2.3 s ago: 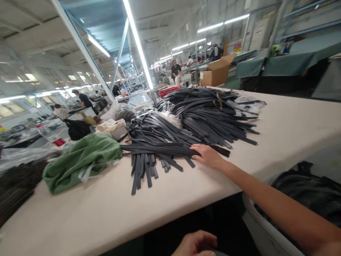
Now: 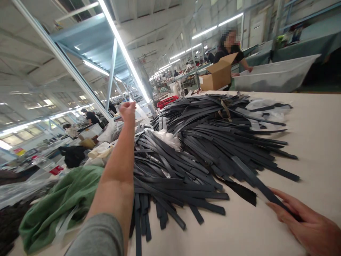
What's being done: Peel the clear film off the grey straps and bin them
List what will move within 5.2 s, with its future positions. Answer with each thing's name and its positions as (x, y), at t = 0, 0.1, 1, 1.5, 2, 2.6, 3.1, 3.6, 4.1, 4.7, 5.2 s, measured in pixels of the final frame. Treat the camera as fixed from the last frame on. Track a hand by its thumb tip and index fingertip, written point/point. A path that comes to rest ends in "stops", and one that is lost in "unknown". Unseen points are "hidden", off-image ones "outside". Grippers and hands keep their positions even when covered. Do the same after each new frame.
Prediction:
grey strap: (264, 189) (265, 188) outside (175, 255) outside outside outside outside outside outside outside
clear film sleeve: (140, 110) (118, 109) outside outside (156, 249) outside outside outside outside outside outside
left hand: (134, 102)/(134, 104) (105, 98)/(102, 100) outside outside outside outside outside outside outside outside outside
right hand: (270, 205)/(270, 192) (272, 203)/(273, 196) outside outside outside outside outside outside outside outside outside

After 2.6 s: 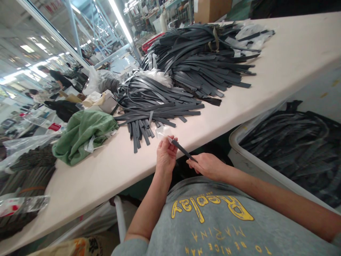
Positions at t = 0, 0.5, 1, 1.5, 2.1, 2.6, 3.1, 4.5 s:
grey strap: (185, 151) (180, 154) (164, 188) (159, 187) (149, 186) (158, 182) (169, 175) (187, 211)
clear film sleeve: (161, 131) (159, 134) (147, 166) (138, 200) (135, 192) (143, 188) (145, 188) (175, 213)
left hand: (166, 135)/(168, 138) (166, 141)/(167, 144) (148, 192)/(148, 193) (148, 194)/(149, 197) (143, 187)/(146, 190) (151, 183)/(152, 187) (151, 184)/(151, 187) (146, 190)/(153, 186)
right hand: (188, 161)/(192, 170) (181, 164)/(187, 174) (172, 184)/(162, 180) (162, 186)/(152, 180) (152, 185)/(144, 179) (159, 187)/(153, 184) (171, 177)/(164, 173) (196, 137)/(196, 136)

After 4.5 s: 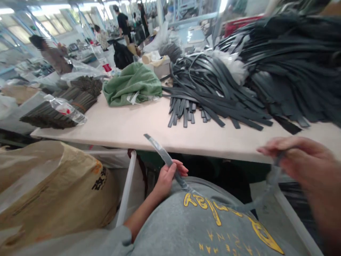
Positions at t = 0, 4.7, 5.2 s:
left hand: (176, 162)/(180, 164) (218, 57)/(216, 57) (209, 45)/(205, 49)
right hand: (281, 150)/(278, 150) (260, 109)/(251, 110) unknown

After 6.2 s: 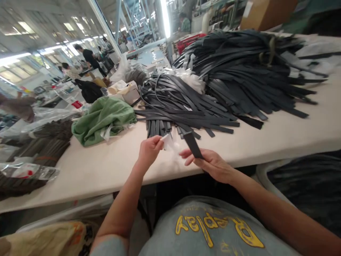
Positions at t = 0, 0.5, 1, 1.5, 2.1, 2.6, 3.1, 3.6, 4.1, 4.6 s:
grey strap: (195, 149) (185, 124) (164, 144) (172, 130) (176, 133) (180, 174) (177, 183) (170, 183) (162, 182) (163, 178)
clear film sleeve: (172, 147) (180, 151) (165, 162) (165, 158) (131, 146) (116, 193) (130, 185) (131, 183) (132, 184) (129, 198)
left hand: (164, 139)/(164, 144) (161, 153)/(160, 151) (161, 161)/(171, 166) (153, 191)/(158, 192) (85, 163)/(88, 164) (119, 163)/(119, 165) (153, 169)/(153, 169) (146, 169)/(148, 172) (146, 170)/(149, 171) (152, 175)/(156, 176)
right hand: (193, 156)/(186, 164) (180, 141)/(183, 152) (161, 163)/(171, 163) (172, 120)/(182, 141) (163, 127)/(165, 136) (180, 183)/(188, 197) (181, 194)/(188, 205) (175, 192)/(181, 203) (166, 191)/(174, 201) (170, 179)/(167, 171)

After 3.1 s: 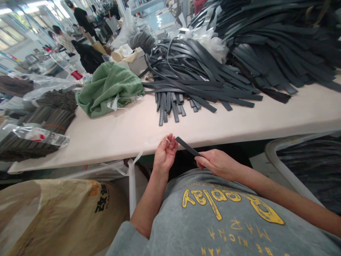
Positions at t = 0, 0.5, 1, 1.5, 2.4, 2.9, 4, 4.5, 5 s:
grey strap: (192, 150) (184, 150) (176, 149) (179, 144) (183, 142) (187, 144) (192, 144) (194, 147) (201, 173)
clear film sleeve: (144, 151) (145, 149) (146, 150) (144, 161) (134, 137) (158, 139) (177, 137) (185, 145) (194, 167)
left hand: (165, 139)/(167, 138) (159, 138)/(162, 140) (158, 138)/(163, 139) (168, 141)/(171, 143) (193, 143)/(196, 143) (209, 147)/(211, 148) (231, 158)/(231, 159) (226, 158)/(232, 157) (156, 112)/(159, 109)
right hand: (196, 159)/(202, 169) (190, 158)/(194, 167) (180, 157)/(187, 166) (188, 144)/(182, 139) (210, 144)/(203, 134) (224, 150)/(216, 138) unknown

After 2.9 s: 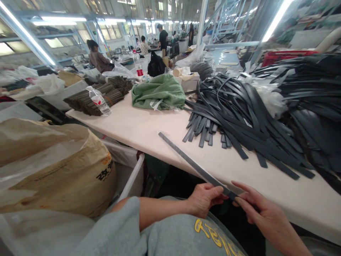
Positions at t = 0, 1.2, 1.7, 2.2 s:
grey strap: (202, 172) (208, 175) (209, 179) (206, 207)
clear film sleeve: (178, 151) (196, 160) (202, 171) (202, 196)
left hand: (226, 188)/(226, 190) (246, 214)/(244, 216) (241, 209)/(248, 215) (191, 129)/(194, 128)

